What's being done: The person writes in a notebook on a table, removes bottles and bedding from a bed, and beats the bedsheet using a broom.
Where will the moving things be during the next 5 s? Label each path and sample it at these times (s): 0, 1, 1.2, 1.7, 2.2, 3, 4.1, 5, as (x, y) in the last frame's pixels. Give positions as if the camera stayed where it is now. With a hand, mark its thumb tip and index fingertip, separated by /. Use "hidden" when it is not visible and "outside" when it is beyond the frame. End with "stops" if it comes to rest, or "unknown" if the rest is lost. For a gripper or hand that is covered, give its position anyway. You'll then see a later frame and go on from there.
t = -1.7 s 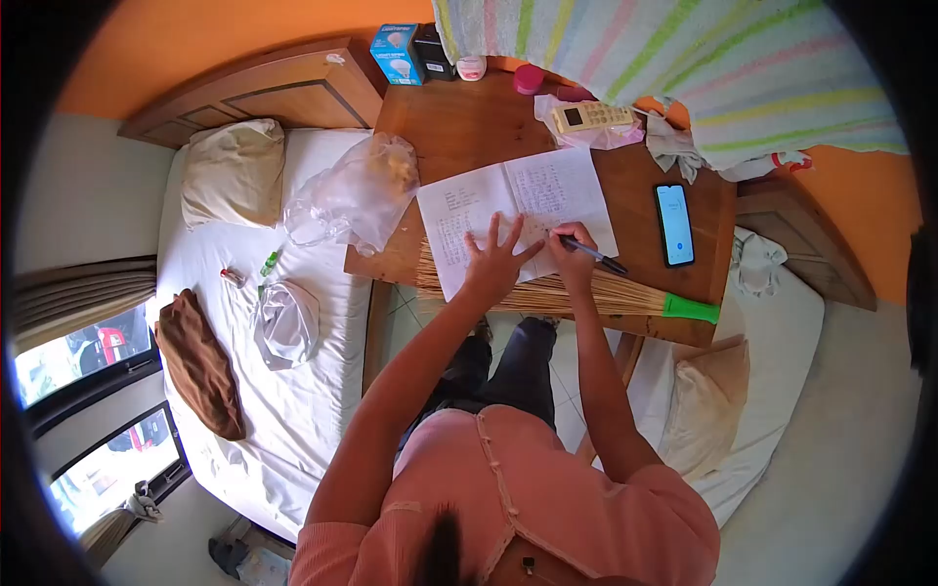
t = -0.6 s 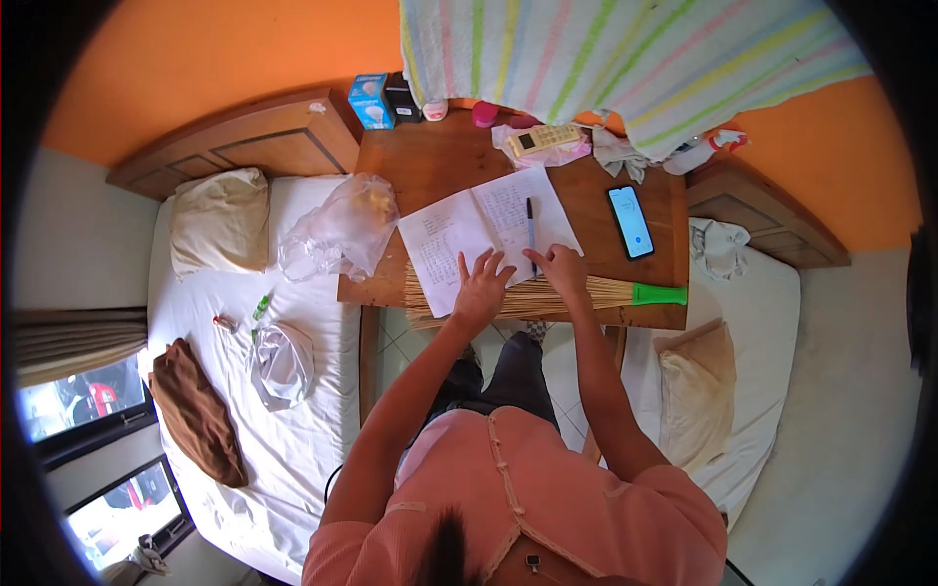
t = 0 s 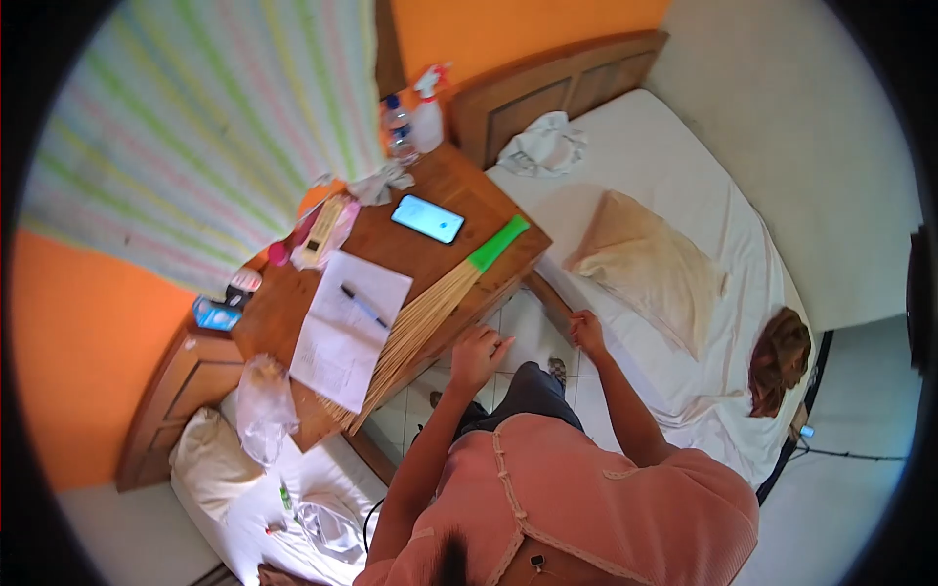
notebook with green patterned cover: (350, 328) (350, 328) (350, 328) (350, 328) (350, 328) (340, 338) (344, 302) (348, 295)
left hand: (507, 343)/(496, 345) (642, 326)/(636, 327) (638, 342)/(632, 342) (561, 491)/(558, 484) (490, 524)/(488, 516) (370, 504)/(369, 496) (290, 451)/(288, 451) (241, 372)/(243, 370)
right hand: (572, 318)/(571, 321) (679, 313)/(675, 317) (648, 301)/(649, 307) (544, 320)/(535, 305) (462, 292)/(444, 285) (368, 358)/(342, 342) (379, 275)/(387, 255) (349, 340)/(330, 308)

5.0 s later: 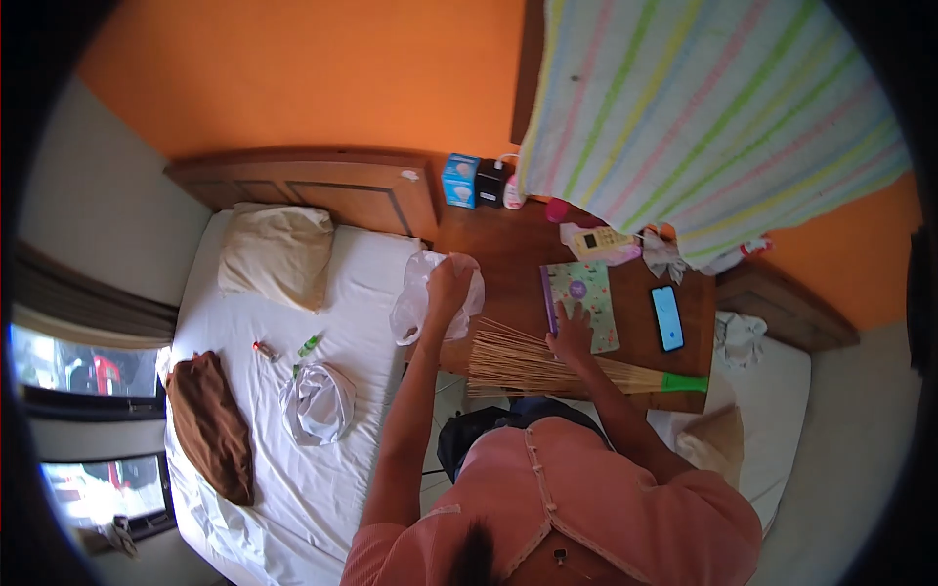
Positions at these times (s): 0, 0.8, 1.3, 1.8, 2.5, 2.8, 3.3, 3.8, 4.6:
translucent plastic bag: (435, 297) (605, 282) (628, 297) stops
stick broom with green handle: (586, 374) (586, 374) (586, 374) (586, 374) (586, 374) (586, 374) (571, 397) (433, 471) (326, 436)
left hand: (465, 269)/(464, 267) (636, 256)/(638, 248) (595, 287)/(591, 273) (600, 427)/(608, 417) (671, 458)/(672, 449) (672, 404)/(679, 373) (640, 435)/(651, 423) (520, 530)/(532, 516) (324, 580)/(329, 581)
right hand: (550, 337)/(565, 302) (565, 349)/(576, 325) (593, 388)/(604, 370) (602, 490)/(602, 487) (693, 514)/(696, 511) (678, 530)/(677, 529) (677, 531)/(682, 525) (557, 530)/(556, 516) (392, 507)/(397, 494)

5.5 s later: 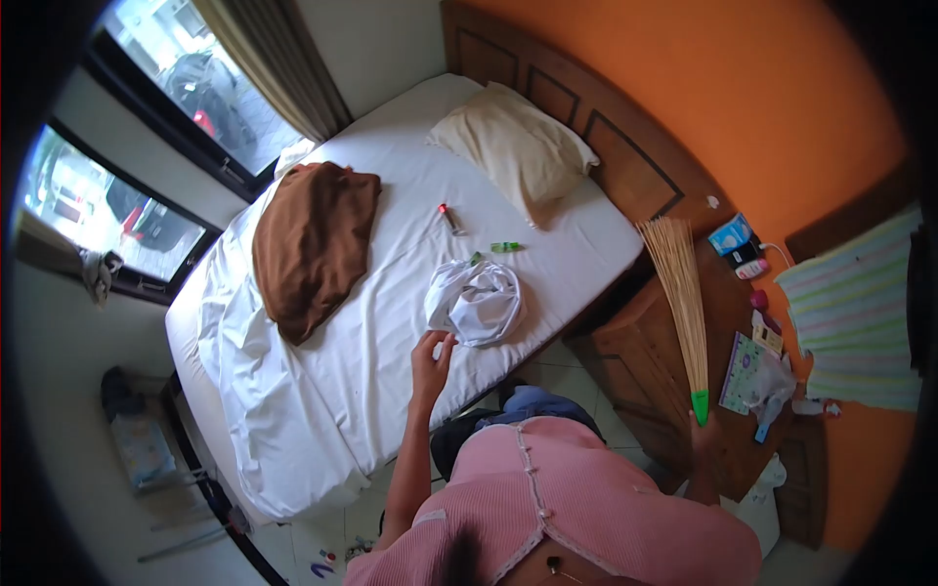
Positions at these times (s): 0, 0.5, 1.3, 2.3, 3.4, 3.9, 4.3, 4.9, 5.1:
bundled white cloth: (475, 302) (475, 302) (455, 307) (389, 375) (395, 389) (401, 343) stops
small dark green bottle: (475, 258) (475, 258) (475, 258) (479, 256) (452, 232) (391, 264) (394, 282) (393, 352) (392, 357)
dark bottle with red cap: (450, 218) (450, 218) (450, 218) (450, 218) (442, 241) (386, 293) (381, 292) (380, 359) (378, 364)
small bright green bottle: (506, 246) (506, 246) (506, 246) (506, 246) (506, 246) (506, 246) (506, 246) (496, 266) (484, 313)
left hand: (451, 337)/(451, 342) (407, 361)/(408, 361) (397, 357)/(399, 357) (372, 377)/(369, 373) (375, 374)/(369, 374) (414, 283)/(404, 278) (404, 285)/(403, 284) (401, 351)/(402, 354) (402, 357)/(403, 358)
right hand: (692, 412)/(704, 416) (584, 318)/(584, 313) (461, 318)/(462, 314) (478, 271)/(473, 264) (444, 250)/(453, 245) (409, 292)/(398, 278) (430, 283)/(424, 282) (498, 268)/(497, 259) (488, 317)/(489, 307)

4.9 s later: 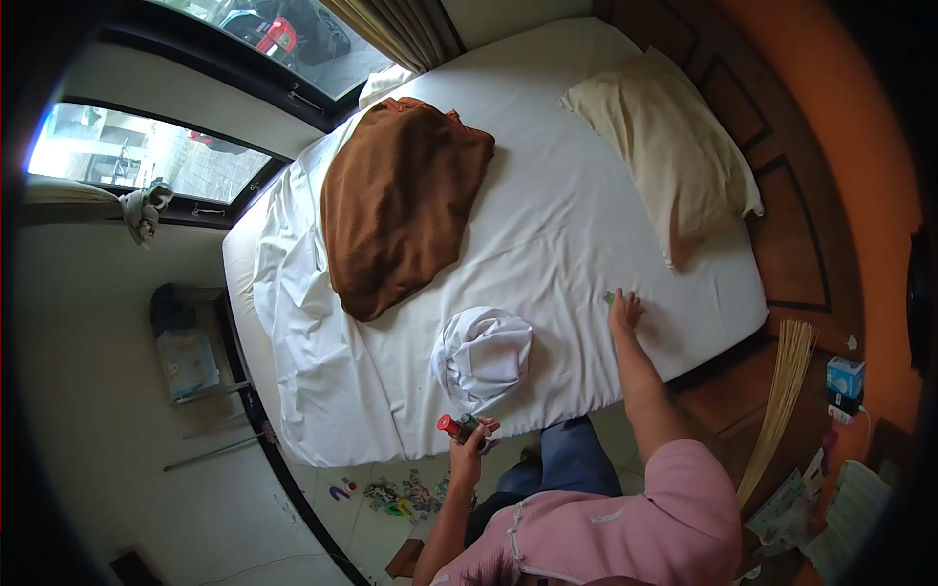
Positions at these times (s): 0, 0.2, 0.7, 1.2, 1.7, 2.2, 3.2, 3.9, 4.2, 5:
small dark green bottle: (472, 425) (469, 435) (516, 487) (588, 558) (705, 552) hidden hidden hidden hidden hidden
dark bottle with red cap: (454, 429) (451, 438) (496, 468) (568, 529) (686, 527) (753, 498) (772, 489) (764, 496) stops
small bright green bottle: (613, 299) (581, 351) (613, 448) (704, 533) (798, 488) (799, 465) stops
left hand: (481, 426)/(480, 420) (480, 437)/(481, 431) (526, 487)/(523, 475) (591, 553)/(593, 543) (698, 549)/(699, 540) (756, 519)/(755, 509) (651, 520)/(651, 506) (633, 549)/(635, 540) (614, 546)/(617, 534) (566, 556)/(566, 543)
right hand: (615, 305)/(617, 293) (585, 359)/(590, 347) (604, 454)/(616, 447) (696, 538)/(708, 535) (796, 494)/(804, 492) (790, 501)/(803, 490) (766, 498)/(789, 490) (681, 583)/(680, 581) (672, 578)/(671, 576) (642, 576)/(641, 574)

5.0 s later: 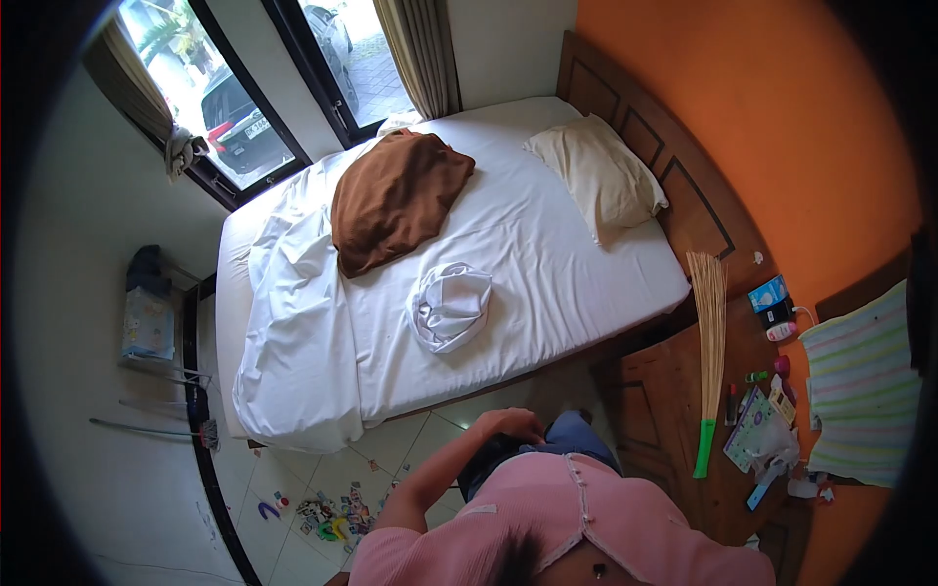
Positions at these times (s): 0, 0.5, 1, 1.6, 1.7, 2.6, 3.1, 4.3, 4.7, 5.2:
bundled white cloth: (450, 306) (450, 306) (450, 306) (450, 306) (450, 306) (445, 307) (437, 295) (422, 324) (426, 333) (448, 462)
brown blanket: (396, 195) (396, 195) (396, 195) (396, 195) (396, 195) (396, 195) (393, 197) (512, 268) (534, 328) (557, 445)
left hand: (542, 445)/(539, 441) (492, 458)/(485, 456) (468, 492)/(468, 493) (485, 425)/(486, 413) (479, 400)/(479, 386) (401, 372)/(399, 366) (348, 260)/(346, 256) (406, 274)/(429, 273) (421, 319)/(423, 269) (487, 344)/(495, 335)
right hand: (633, 482)/(632, 483) (632, 489)/(629, 490) (618, 460)/(617, 464) (592, 442)/(574, 432) (563, 401)/(552, 395) (458, 339)/(458, 326) (500, 301)/(504, 304) (494, 296)/(505, 270) (541, 371)/(564, 348) (576, 551)/(611, 536)

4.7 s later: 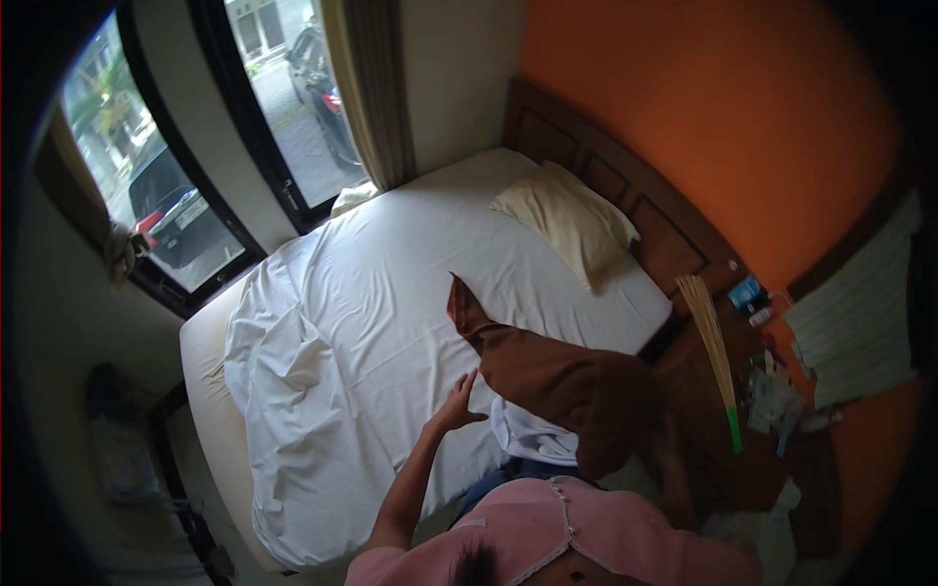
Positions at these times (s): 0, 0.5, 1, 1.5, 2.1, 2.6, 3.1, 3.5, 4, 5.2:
bundled white cloth: (531, 435) (598, 522) outside hidden hidden hidden hidden hidden hidden hidden
brown blanket: (579, 388) (632, 480) outside hidden hidden hidden hidden hidden hidden hidden
left hand: (489, 417)/(476, 367) (582, 424)/(578, 412) outside outside (564, 583)/(565, 561) (364, 538)/(364, 529) (407, 477)/(413, 466) (473, 405)/(472, 398) (513, 380)/(509, 382) (507, 366)/(501, 371)
right hand: (640, 429)/(648, 404) (712, 537)/(729, 515) outside outside (618, 567)/(626, 546) (534, 560)/(537, 544) (532, 534)/(536, 523) (594, 418)/(591, 418) (585, 321)/(588, 316) (588, 263)/(587, 263)

